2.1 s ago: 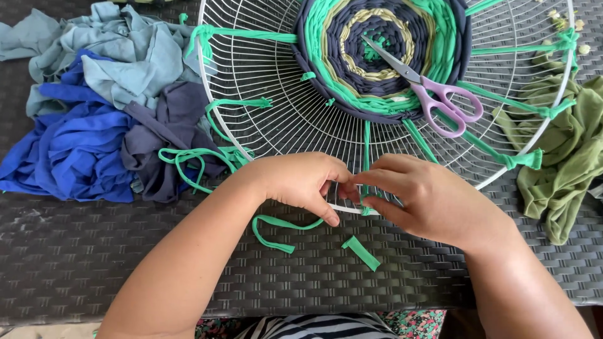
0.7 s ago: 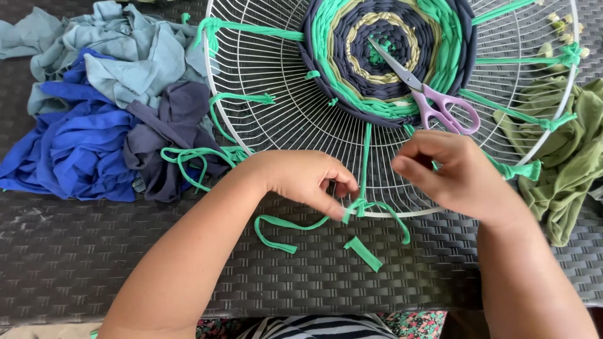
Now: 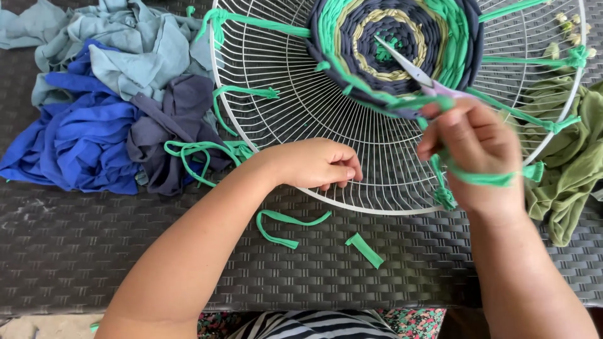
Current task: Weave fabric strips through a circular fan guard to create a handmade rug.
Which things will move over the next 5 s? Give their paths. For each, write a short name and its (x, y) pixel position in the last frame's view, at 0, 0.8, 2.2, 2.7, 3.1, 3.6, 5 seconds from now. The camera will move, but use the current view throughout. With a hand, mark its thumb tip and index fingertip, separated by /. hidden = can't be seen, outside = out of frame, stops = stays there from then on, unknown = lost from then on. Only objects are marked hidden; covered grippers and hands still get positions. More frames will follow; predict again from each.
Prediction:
green fabric strip: (462, 169) (360, 188) (375, 179) (377, 183) (382, 164) (359, 160) (384, 134)
left hand: (348, 173)/(353, 183) (364, 139)/(361, 141) (370, 144)/(369, 148) (378, 155)/(371, 167) (380, 156)/(374, 170) (386, 129)/(394, 153) (384, 136)/(376, 150)
right hand: (443, 119)/(426, 117) (385, 155)/(384, 149) (395, 124)/(393, 121) (398, 121)/(399, 120) (446, 117)/(439, 108) (414, 131)/(405, 154) (391, 142)/(384, 133)

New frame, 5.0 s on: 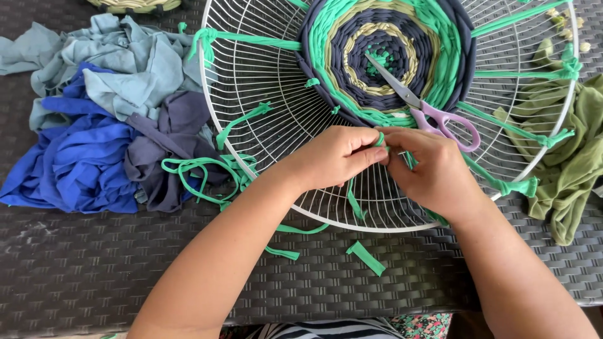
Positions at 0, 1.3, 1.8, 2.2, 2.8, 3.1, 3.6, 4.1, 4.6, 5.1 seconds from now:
green fabric strip: (379, 143) (386, 135) (380, 143) (372, 108) (362, 108) (377, 120) (369, 139) (373, 136) (367, 154) (371, 149)
left hand: (379, 146)/(372, 159) (377, 140)/(349, 133) (363, 147)/(361, 139) (295, 98)/(309, 107) (269, 76)/(277, 73) (366, 134)/(372, 120) (353, 145)/(351, 136) (351, 155)/(349, 154) (359, 165)/(371, 168) (371, 162)/(358, 171)
right hand: (387, 151)/(379, 142) (410, 132)/(401, 134) (406, 141)/(390, 142) (446, 108)/(434, 111) (434, 122)/(449, 110) (386, 139)/(383, 124) (385, 154)/(386, 143) (391, 148)/(394, 142) (378, 167)/(370, 171) (373, 159)/(371, 146)

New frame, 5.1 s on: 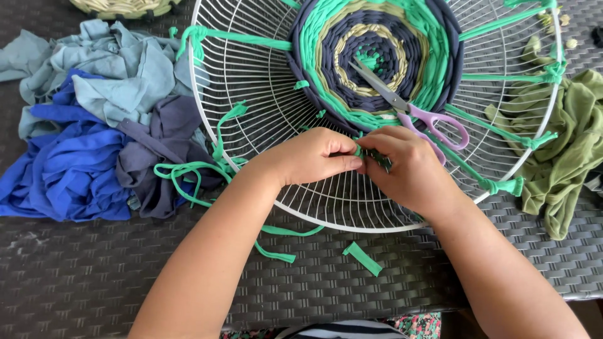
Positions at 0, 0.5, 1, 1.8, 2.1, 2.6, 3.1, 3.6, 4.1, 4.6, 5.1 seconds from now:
green fabric strip: (360, 151) (370, 140) (369, 131) (363, 131) (365, 132) (368, 132) (362, 131) (362, 126) (362, 127) (334, 174) (345, 130)
left hand: (361, 164)/(348, 174) (364, 148)/(363, 142) (355, 135)/(357, 131) (351, 151)/(344, 136) (354, 141)/(347, 143) (345, 141)/(345, 154) (346, 136)/(345, 135) (346, 126)/(348, 134) (343, 126)/(348, 132) (348, 146)/(342, 151) (356, 139)/(350, 132)
right hand: (363, 161)/(360, 148) (370, 150)/(373, 133) (383, 132)/(386, 134) (373, 140)/(368, 118) (374, 134)/(380, 135) (391, 122)/(392, 124) (369, 152)/(369, 155) (371, 134)/(384, 148) (376, 132)/(387, 142) (366, 174)/(359, 164) (429, 145)/(448, 130)

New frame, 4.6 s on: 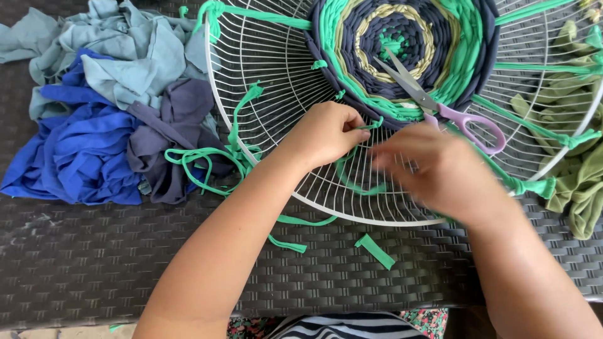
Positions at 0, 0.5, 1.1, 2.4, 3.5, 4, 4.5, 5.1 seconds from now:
lilac-handled scissors: (433, 107) (423, 107) (482, 71) (400, 128) (401, 135) (447, 110) (452, 107) (446, 125)
green fabric strip: (347, 165) (361, 119) (349, 113) (354, 102) (352, 114) (354, 128) (364, 115) (352, 79)
left hand: (362, 136)/(356, 141) (372, 128)/(366, 121) (352, 121)/(345, 115) (372, 102)/(357, 100) (371, 94)/(351, 95) (353, 113)/(344, 117) (354, 121)/(352, 120) (356, 78)/(351, 77)
right hand: (382, 166)/(375, 155) (448, 137)/(469, 122) (494, 127)/(516, 95) (420, 170)/(442, 143) (416, 173)/(438, 169) (461, 150)/(497, 121) (467, 143)/(500, 114) (476, 152)/(501, 131)

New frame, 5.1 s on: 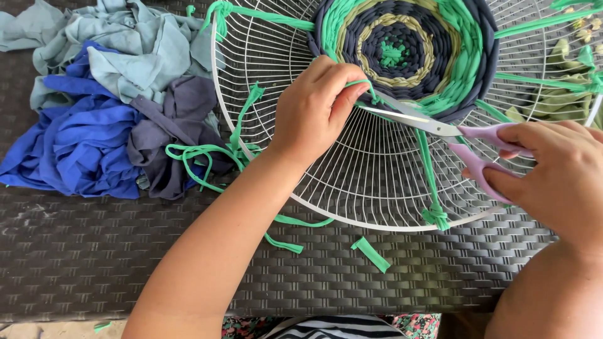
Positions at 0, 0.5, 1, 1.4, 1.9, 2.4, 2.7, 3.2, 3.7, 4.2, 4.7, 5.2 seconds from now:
lilac-handled scissors: (450, 132) (417, 130) (409, 123) (417, 126) (441, 100) (449, 96) (463, 101) (459, 75) (425, 113) (429, 126) stops
white wire fan guard with woven rug: (392, 54) (392, 54) (392, 54) (392, 54) (392, 54) (392, 54) (397, 66) (402, 76) stops
green fabric strip: (361, 84) (369, 93) (382, 104) (385, 98) (380, 110) (237, 98) (128, 90) stops
green fabric strip: (428, 172) (428, 172) (428, 172) (428, 172) (428, 172) (428, 172) (428, 172) (428, 172) (388, 192) (388, 194) (387, 195) (383, 200)
left hand: (365, 82)/(360, 82) (372, 92)/(370, 92) (381, 99)/(377, 101) (380, 95)/(380, 94) (369, 113)/(374, 107) (290, 54)/(264, 67) (236, 66)/(256, 16) (370, 169)/(351, 169) (379, 200)/(364, 202) (386, 176)/(374, 185) (382, 194)/(381, 175) (394, 197)/(377, 198)
right hand: (477, 160)/(501, 141) (441, 165)/(460, 144) (418, 155)/(449, 137) (433, 142)/(460, 161) (450, 120)/(480, 135) (460, 135)/(479, 122) (446, 154)/(440, 145) (446, 136)/(488, 99) (439, 153)/(465, 113) (407, 213)/(402, 212) (391, 240)/(396, 234) (388, 239)/(388, 238)

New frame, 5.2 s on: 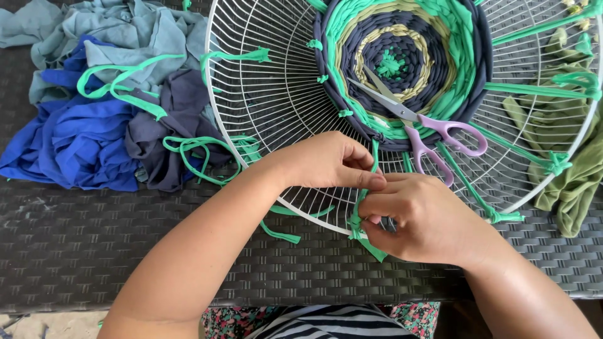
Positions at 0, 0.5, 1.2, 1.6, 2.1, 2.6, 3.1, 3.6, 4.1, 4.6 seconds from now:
green fabric strip: (367, 186) (371, 187) (372, 185) (366, 186) (365, 186) (360, 187) (339, 203) (340, 171) (316, 159) (311, 149)
left hand: (381, 186)/(366, 188) (369, 192)/(364, 184) (361, 198)/(372, 185) (371, 176)/(376, 162) (374, 173)/(377, 158) (369, 137)/(376, 121) (365, 128)/(376, 114) (345, 93)/(353, 51) (340, 104)/(340, 45) (287, 58)/(323, 39)
right hand: (375, 227)/(374, 225) (389, 217)/(388, 214) (398, 221)/(399, 216) (385, 220)/(392, 216) (379, 228)/(373, 220) (393, 190)/(378, 180) (388, 209)/(366, 205) (453, 139)/(454, 113) (438, 156)/(443, 135) (446, 153)/(457, 154)

